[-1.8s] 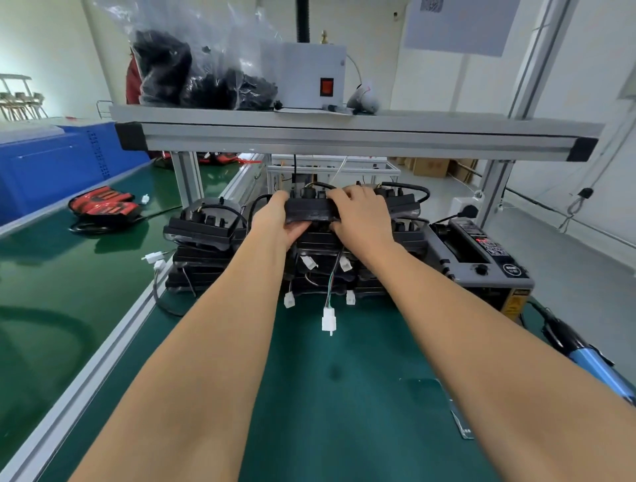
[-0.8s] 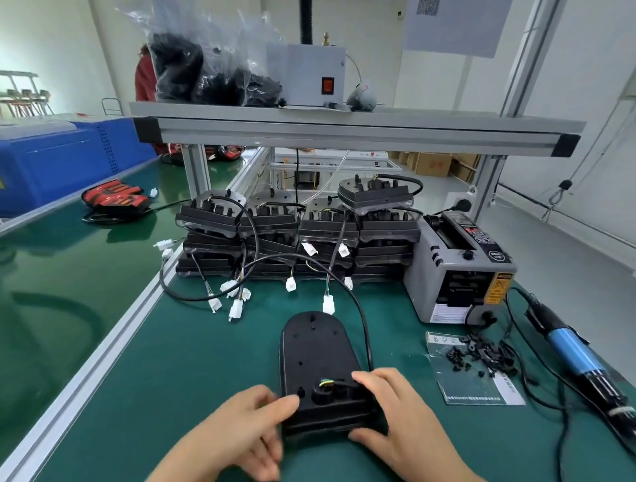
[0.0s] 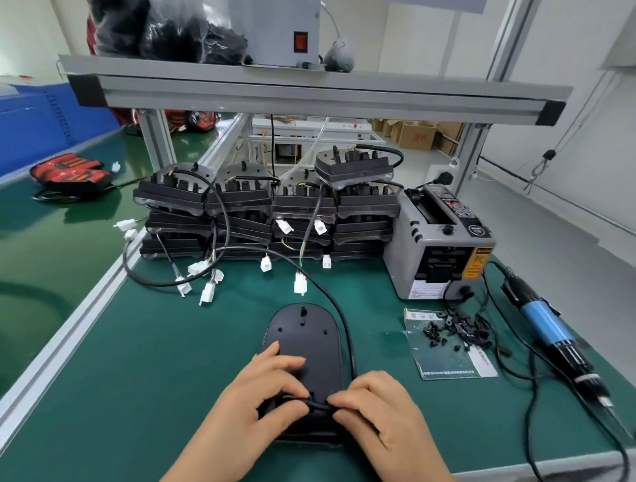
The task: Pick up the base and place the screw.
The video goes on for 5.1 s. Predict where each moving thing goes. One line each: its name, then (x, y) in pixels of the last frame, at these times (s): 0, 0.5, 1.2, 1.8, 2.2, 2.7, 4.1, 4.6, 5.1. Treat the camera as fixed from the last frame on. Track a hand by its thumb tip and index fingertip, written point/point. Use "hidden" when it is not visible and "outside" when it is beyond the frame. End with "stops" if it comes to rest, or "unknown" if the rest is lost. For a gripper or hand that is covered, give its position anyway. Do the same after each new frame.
left hand: (306, 404)/(313, 391) (315, 406)/(316, 399) (319, 405)/(318, 395) (319, 405)/(318, 395) (317, 404)/(317, 395) (322, 397)/(318, 399) (318, 407)/(316, 395) stops
right hand: (336, 406)/(331, 398) (348, 394)/(340, 386) (459, 332)/(447, 330) (433, 343)/(426, 340) (469, 326)/(465, 320) (443, 318)/(451, 319) (454, 325)/(448, 315) (446, 337)/(446, 333) (459, 322)/(451, 313)

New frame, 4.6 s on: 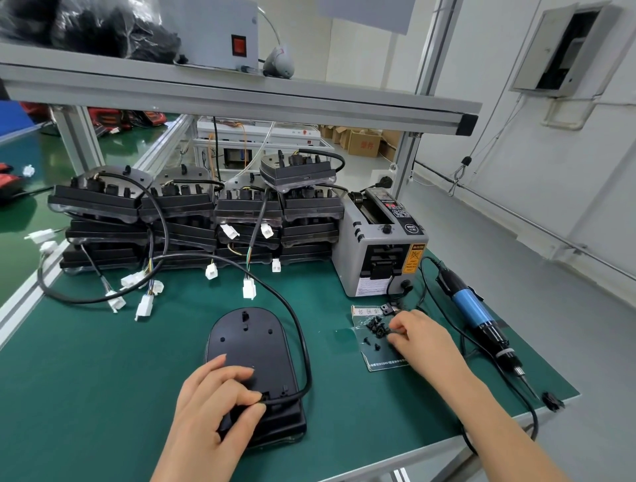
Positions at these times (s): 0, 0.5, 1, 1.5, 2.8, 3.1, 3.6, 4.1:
small black cable clamp: hidden hidden (334, 345) (269, 396) (271, 405) (267, 400) (263, 391) (262, 387)
left hand: (263, 409)/(262, 398) (264, 408)/(263, 394) (268, 409)/(264, 414) (268, 407)/(269, 400) (268, 411)/(267, 411) (259, 406)/(261, 401) (248, 396)/(255, 395) (251, 389)/(258, 388)
right hand: (390, 329)/(390, 325) (400, 313)/(393, 306) (342, 341)/(335, 347) (275, 393)/(271, 408) (278, 414)/(272, 414) (274, 406)/(272, 413) (262, 386)/(265, 385) (262, 388)/(273, 388)

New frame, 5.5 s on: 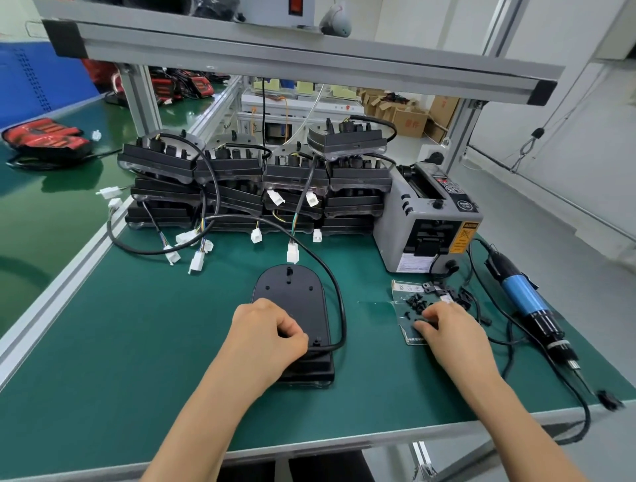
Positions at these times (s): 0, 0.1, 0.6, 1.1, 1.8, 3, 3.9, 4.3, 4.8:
small black cable clamp: hidden hidden (310, 343) (305, 345) (301, 343) (292, 347) stops
small black screw: hidden hidden (311, 336) (307, 337) (303, 337) (295, 341) stops
left hand: (301, 328)/(298, 345) (301, 327)/(296, 345) (299, 333)/(304, 349) (299, 335)/(309, 349) (293, 333)/(306, 333) (286, 346)/(286, 344) (281, 353)/(280, 355) stops
right hand: (417, 319)/(423, 317) (419, 317)/(420, 321) (314, 339)/(314, 344) (304, 336)/(311, 344) (299, 336)/(306, 341) (296, 341)/(294, 342) stops

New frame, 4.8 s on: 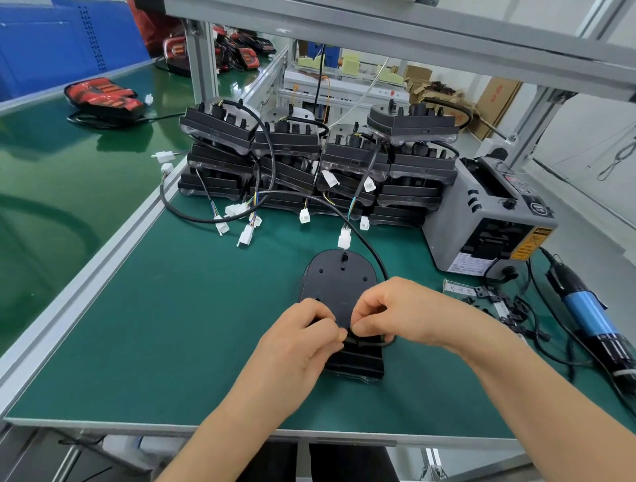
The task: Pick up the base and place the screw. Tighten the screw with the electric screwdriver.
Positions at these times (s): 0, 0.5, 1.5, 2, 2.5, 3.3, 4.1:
blue and black electric screwdriver: (590, 314) (590, 314) (590, 314) (586, 310) (582, 306) (559, 276) (442, 205)
left hand: (337, 340)/(335, 340) (349, 341)/(339, 339) (353, 333)/(346, 342) (350, 341)/(346, 344) (350, 341)/(344, 345) (350, 339)/(346, 343) (341, 338)/(344, 339)
right hand: (351, 329)/(352, 331) (346, 327)/(352, 324) (344, 314)/(347, 318) (506, 269)/(510, 286) (584, 320)/(583, 316) (542, 247)/(538, 262) (418, 186)/(426, 185)

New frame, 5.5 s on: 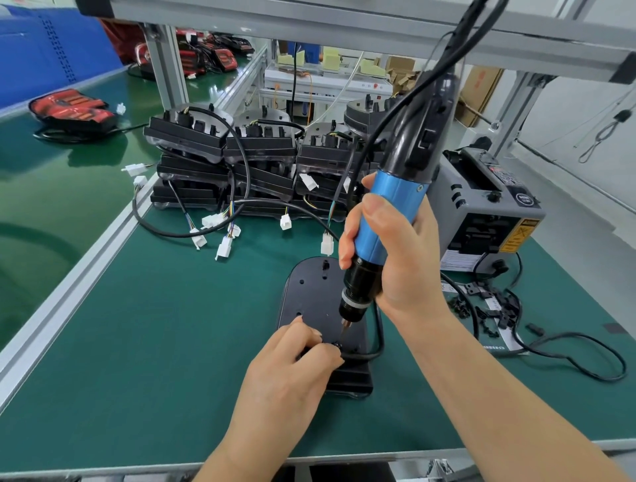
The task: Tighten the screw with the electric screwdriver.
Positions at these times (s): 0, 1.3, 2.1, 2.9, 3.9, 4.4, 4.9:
blue and black electric screwdriver: (390, 217) (365, 231) (390, 226) (620, 265) (565, 305) (568, 312) (576, 315)
left hand: (324, 354)/(327, 352) (329, 349)/(324, 356) (335, 349)/(335, 348) (337, 355)/(341, 347) (336, 358)/(341, 347) (338, 358)/(342, 348) (335, 365)/(335, 361)
right hand: (361, 197)/(362, 192) (327, 218)/(332, 203) (357, 206)/(366, 180) (599, 233)/(595, 259) (528, 302)/(575, 314) (544, 299)/(589, 289) (488, 259)/(482, 258)

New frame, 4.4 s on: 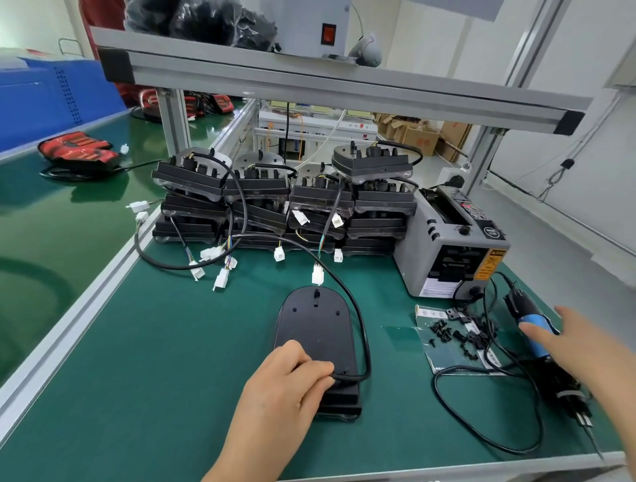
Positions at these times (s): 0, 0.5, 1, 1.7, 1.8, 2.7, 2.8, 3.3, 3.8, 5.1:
black plastic base with cable: (317, 349) (313, 357) (316, 356) (315, 356) (314, 356) (315, 356) (315, 356) (313, 357) (310, 358) (306, 367)
small piece of black tape: hidden hidden hidden hidden hidden hidden hidden (460, 263) (315, 331) (282, 351)
left hand: (328, 380)/(332, 370) (326, 386)/(325, 383) (329, 381)/(330, 378) (327, 381)/(327, 380) (328, 379)/(328, 380) (328, 381)/(329, 376) (328, 381)/(329, 376) (327, 386)/(329, 380) (326, 389)/(331, 378) (271, 347)/(271, 349)
right hand: (516, 322)/(556, 312) (463, 286)/(458, 285) (470, 268)/(466, 268) (464, 262)/(468, 266) (465, 261)/(467, 264) (461, 260)/(463, 266) (461, 260)/(463, 264) (465, 263)/(465, 267) (313, 323)/(321, 330) (283, 339)/(292, 353)

